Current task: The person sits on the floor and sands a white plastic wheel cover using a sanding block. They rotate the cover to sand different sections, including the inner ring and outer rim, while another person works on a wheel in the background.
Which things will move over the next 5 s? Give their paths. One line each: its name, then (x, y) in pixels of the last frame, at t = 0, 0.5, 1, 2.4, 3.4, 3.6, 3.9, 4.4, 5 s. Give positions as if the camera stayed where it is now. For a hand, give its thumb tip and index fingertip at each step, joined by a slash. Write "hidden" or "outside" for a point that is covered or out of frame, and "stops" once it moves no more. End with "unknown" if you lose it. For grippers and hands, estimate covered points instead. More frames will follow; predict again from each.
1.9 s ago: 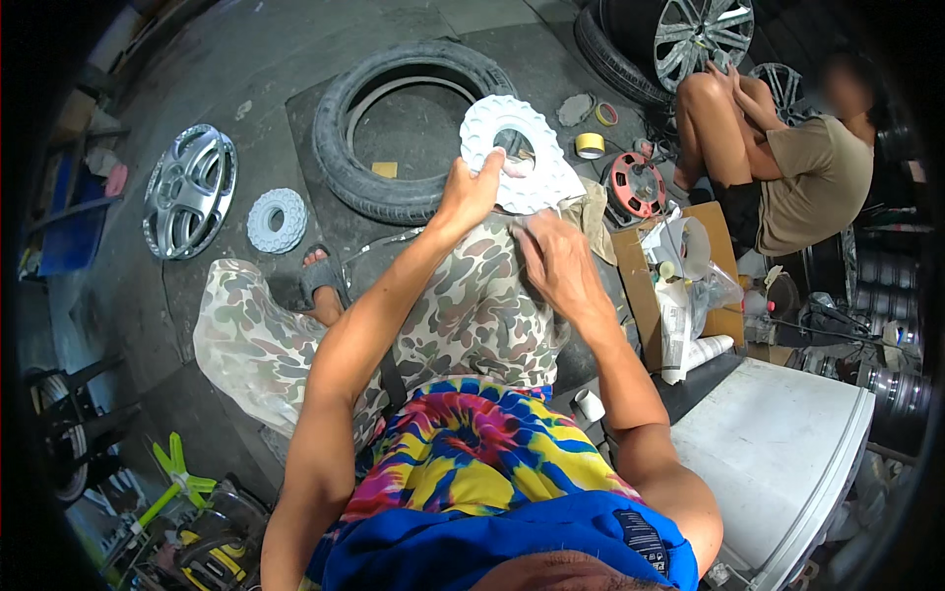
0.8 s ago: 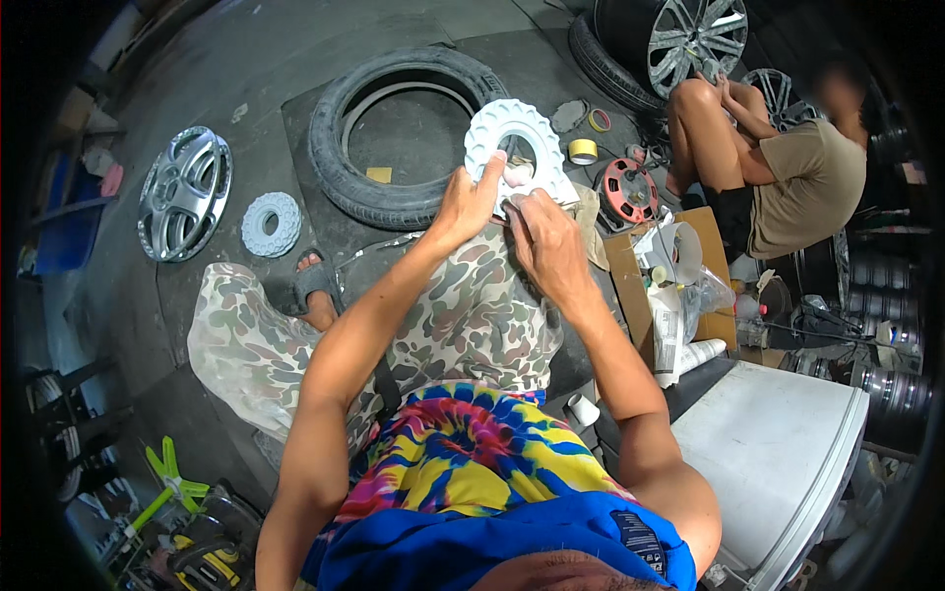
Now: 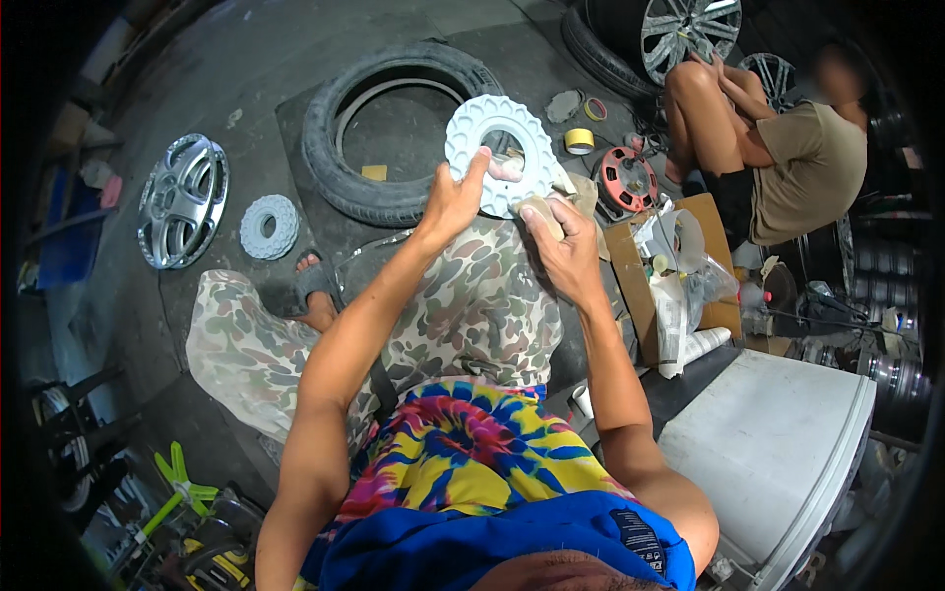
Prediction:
small folded sanding pad: (539, 216) (516, 204) (516, 207) (534, 223) (534, 220) (533, 225) (568, 224) (574, 220) (597, 228)
right hand: (523, 215)/(521, 210) (519, 221)/(517, 208) (511, 212)/(509, 207) (526, 236)/(525, 221) (531, 231)/(530, 215) (529, 239)/(530, 224) (557, 226)/(564, 214) (569, 215)/(569, 220) (586, 214)/(577, 219)

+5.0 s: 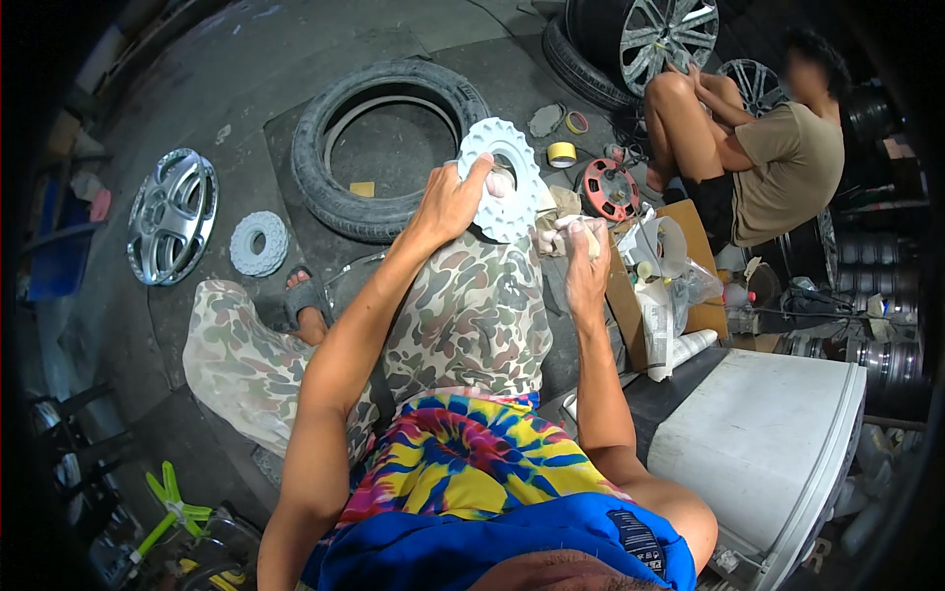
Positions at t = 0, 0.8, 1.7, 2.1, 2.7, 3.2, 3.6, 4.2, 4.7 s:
small folded sanding pad: (582, 236) (514, 238) (514, 248) (527, 246) (509, 223) (506, 226) (504, 224) (527, 224) (518, 238)
left hand: (486, 152)/(487, 182) (485, 162)/(490, 186) (481, 163)/(489, 188) (486, 164)/(492, 188) (488, 163)/(493, 186) (485, 165)/(484, 192) (485, 166)/(486, 190) (500, 166)/(502, 183) (465, 160)/(483, 184)
right hand: (571, 223)/(562, 228) (507, 242)/(508, 229) (501, 249)/(499, 242) (516, 249)/(516, 236) (501, 230)/(499, 219) (513, 244)/(498, 218) (507, 239)/(497, 215) (524, 235)/(519, 217) (517, 239)/(516, 231)

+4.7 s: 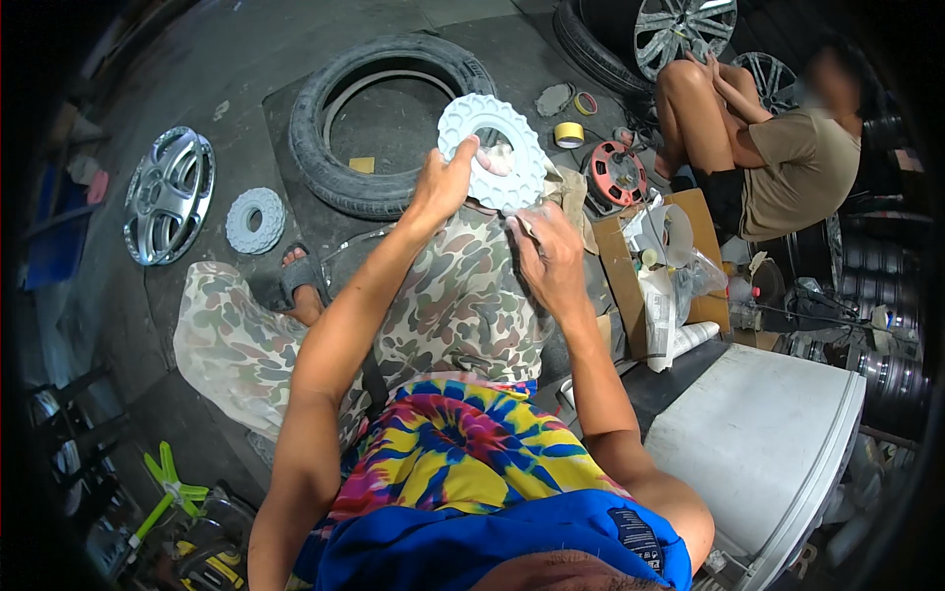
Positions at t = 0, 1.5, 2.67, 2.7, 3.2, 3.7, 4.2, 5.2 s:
small folded sanding pad: (523, 222) (517, 202) (507, 217) (507, 216) (509, 189) (529, 195) (521, 215) (523, 194)
left hand: (469, 137)/(487, 163) (478, 140)/(485, 166) (478, 138)/(490, 163) (477, 138)/(490, 164) (479, 140)/(490, 163) (488, 140)/(509, 160) (487, 147)/(509, 166) (490, 150)/(501, 162)
right hand: (521, 222)/(520, 214) (509, 210)/(509, 198) (505, 232)/(499, 206) (504, 232)/(498, 207) (499, 197)/(500, 187) (525, 208)/(522, 187) (522, 229)/(515, 202) (509, 200)/(507, 193)

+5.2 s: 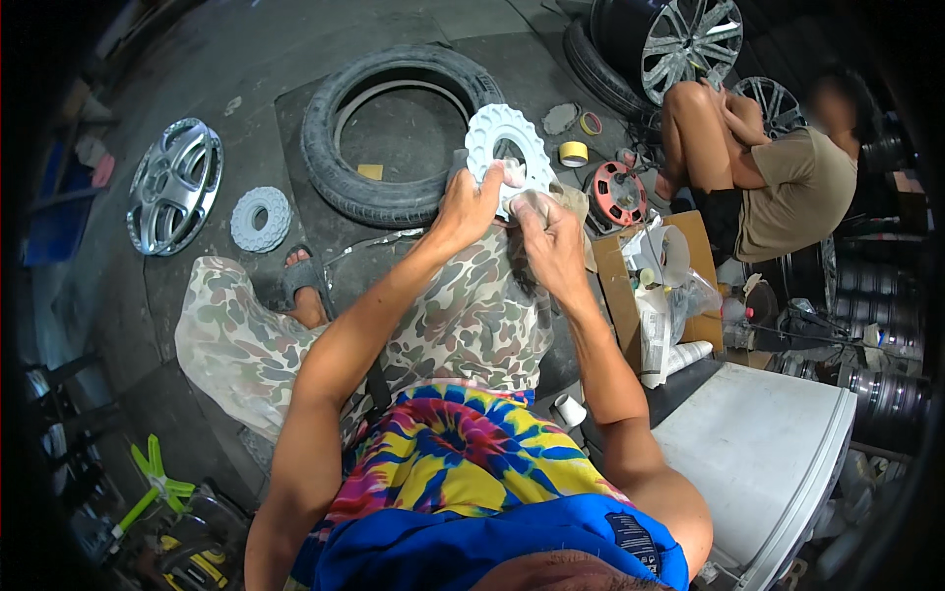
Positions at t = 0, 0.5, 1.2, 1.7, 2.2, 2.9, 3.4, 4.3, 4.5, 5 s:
small folded sanding pad: (530, 208) (553, 220) (539, 240) (533, 222) (529, 222) (522, 244) (528, 238) (532, 226) (523, 216) (525, 220)
right hand: (517, 214)/(515, 207) (538, 225)/(537, 223) (537, 247)/(537, 228) (530, 225)/(530, 217) (527, 230)/(528, 214) (511, 245)/(517, 229) (507, 235)/(509, 226) (520, 227)/(518, 214) stops

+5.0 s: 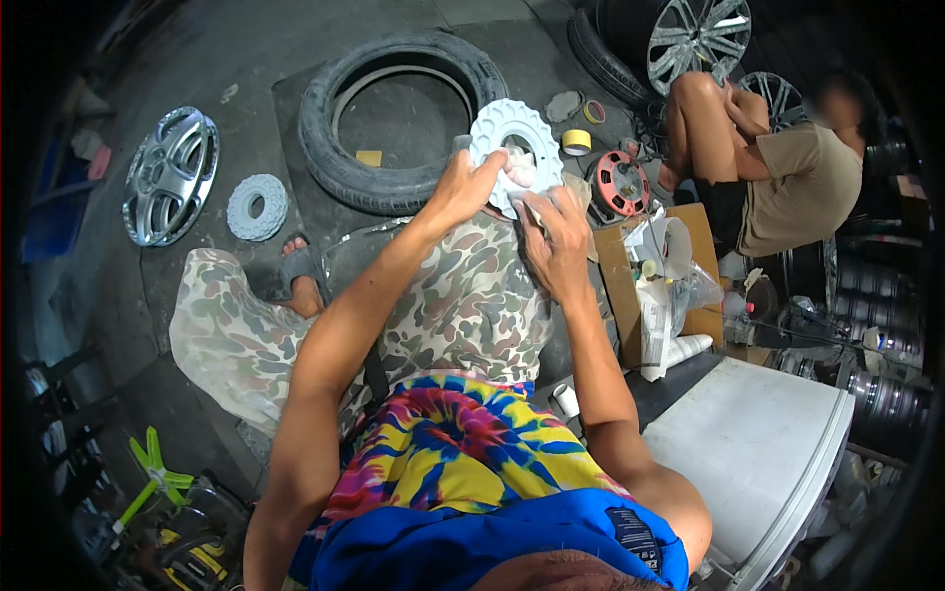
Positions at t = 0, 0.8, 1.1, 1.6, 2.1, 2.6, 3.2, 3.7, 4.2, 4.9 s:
small folded sanding pad: (527, 208) (537, 217) (532, 216) (567, 217) (542, 242) (523, 224) (520, 199) (526, 204) stops
right hand: (519, 210)/(520, 195) (526, 214)/(528, 209) (521, 220)/(524, 215) (547, 216)/(542, 211) (535, 244)/(537, 235) (509, 225)/(511, 216) (510, 204)/(511, 194) (515, 210)/(511, 195) (524, 223)/(513, 197) (526, 213)/(532, 207)

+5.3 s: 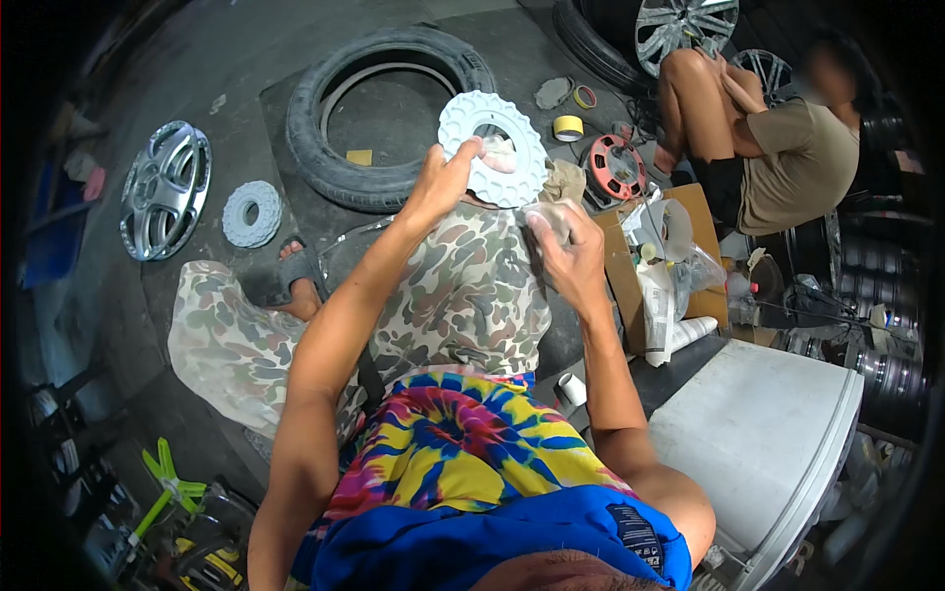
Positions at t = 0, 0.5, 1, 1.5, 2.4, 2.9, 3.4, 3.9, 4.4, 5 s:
small folded sanding pad: (548, 220) (534, 228) (548, 210) (514, 206) (516, 204) (508, 196) (501, 206) (516, 196) (511, 196) (527, 198)
left hand: (475, 139)/(494, 156) (484, 142)/(492, 156) (482, 142)/(494, 159) (486, 149)/(489, 163) (495, 151)/(497, 163) (489, 150)/(489, 165) (491, 149)/(490, 165) (492, 151)/(494, 166) (493, 149)/(494, 163) (485, 149)/(491, 164)
right hand: (527, 223)/(533, 215) (531, 237)/(527, 214) (533, 208)/(528, 201) (519, 216)/(508, 194) (513, 216)/(508, 196) (504, 201)/(500, 182) (506, 211)/(502, 188) (503, 197)/(504, 182) (502, 200)/(494, 188) (512, 198)/(504, 195)

